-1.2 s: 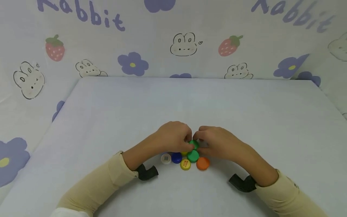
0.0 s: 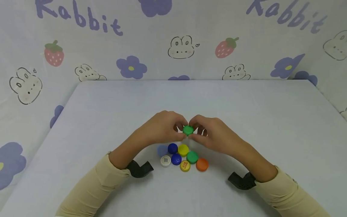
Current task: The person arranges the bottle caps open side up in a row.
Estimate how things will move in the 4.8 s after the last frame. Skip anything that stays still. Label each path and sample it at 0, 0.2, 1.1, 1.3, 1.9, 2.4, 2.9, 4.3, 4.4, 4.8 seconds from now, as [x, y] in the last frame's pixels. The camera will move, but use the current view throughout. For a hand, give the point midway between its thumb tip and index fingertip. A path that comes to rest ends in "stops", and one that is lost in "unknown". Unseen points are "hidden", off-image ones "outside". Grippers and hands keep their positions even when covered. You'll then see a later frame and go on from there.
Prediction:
small green bottle cap: [188, 130] [185, 126] [178, 119] [176, 120] [170, 123] [164, 125] stops
left hand: [188, 131] [186, 126] [180, 120] [178, 121] [173, 124] [167, 125] [165, 125] [158, 146] [158, 147] [160, 149]
right hand: [191, 131] [188, 127] [182, 118] [181, 119] [175, 124] [170, 126] [168, 126] [170, 138] [170, 142] [169, 148]

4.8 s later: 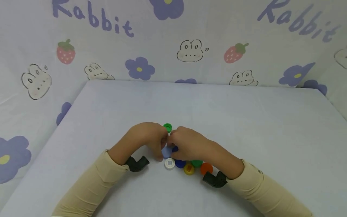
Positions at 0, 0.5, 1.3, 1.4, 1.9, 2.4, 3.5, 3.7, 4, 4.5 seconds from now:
light blue bottle cap: [167, 153] [167, 152] [171, 142] [173, 139] [180, 123] [182, 114] [182, 126] [180, 127] stops
left hand: [165, 150] [165, 151] [170, 141] [171, 140] [182, 123] [185, 113] [184, 127] [183, 127] stops
right hand: [175, 150] [173, 150] [176, 139] [177, 137] [183, 124] [185, 114] [186, 126] stops

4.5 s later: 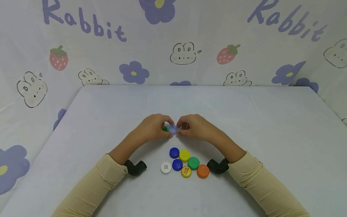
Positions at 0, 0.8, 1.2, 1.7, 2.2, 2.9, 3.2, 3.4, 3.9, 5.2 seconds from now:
plain yellow bottle cap: [185, 156] [185, 156] [185, 156] [185, 153] [185, 154] [188, 146] [191, 133] [191, 126] [187, 118] [185, 135]
left hand: [176, 129] [181, 136] [186, 149] [185, 152] [183, 152] [187, 142] [189, 134] [190, 127] [190, 119] [186, 133]
right hand: [180, 130] [190, 142] [191, 154] [191, 153] [191, 154] [192, 147] [193, 135] [193, 127] [191, 119] [189, 132]

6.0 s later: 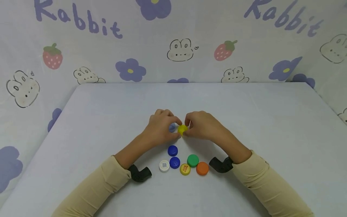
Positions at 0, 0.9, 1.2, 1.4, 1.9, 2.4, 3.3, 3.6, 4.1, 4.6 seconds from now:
larger green bottle cap: [193, 160] [193, 160] [193, 160] [193, 160] [193, 160] [193, 160] [192, 160] [190, 160] [191, 158] [194, 145]
left hand: [183, 128] [182, 126] [181, 126] [181, 127] [181, 128] [183, 128] [191, 156] [189, 158] [190, 156] [192, 144]
right hand: [188, 129] [185, 126] [185, 127] [185, 128] [185, 129] [190, 131] [197, 158] [195, 158] [195, 157] [200, 144]

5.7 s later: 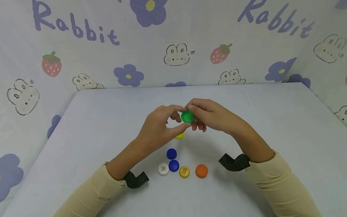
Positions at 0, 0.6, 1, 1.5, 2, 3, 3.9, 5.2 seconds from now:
larger green bottle cap: [188, 116] [188, 129] [189, 127] [188, 131] stops
orange bottle cap: [201, 171] [201, 171] [201, 171] [201, 171] [201, 171] [201, 171] [201, 171] [205, 136]
left hand: [188, 118] [189, 129] [190, 127] [190, 131] [189, 133] [189, 132] [203, 163] [204, 133]
right hand: [189, 113] [193, 127] [193, 127] [191, 131] [191, 132] [192, 132] [209, 150] [203, 138]

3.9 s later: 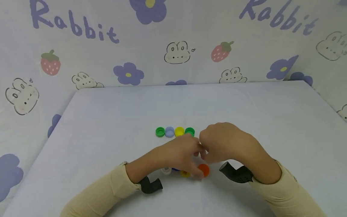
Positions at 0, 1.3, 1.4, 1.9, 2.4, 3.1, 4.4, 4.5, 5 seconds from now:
orange bottle cap: [203, 170] [206, 135] [206, 130] [200, 112] [200, 122] [201, 131] [199, 132] [199, 131] hidden
left hand: [204, 163] [205, 132] [204, 128] [199, 115] [199, 122] [200, 131] [197, 130] [195, 130] [172, 144]
right hand: [211, 150] [204, 137] [205, 133] [204, 115] [202, 119] [204, 131] [203, 131] [203, 131] [197, 141]

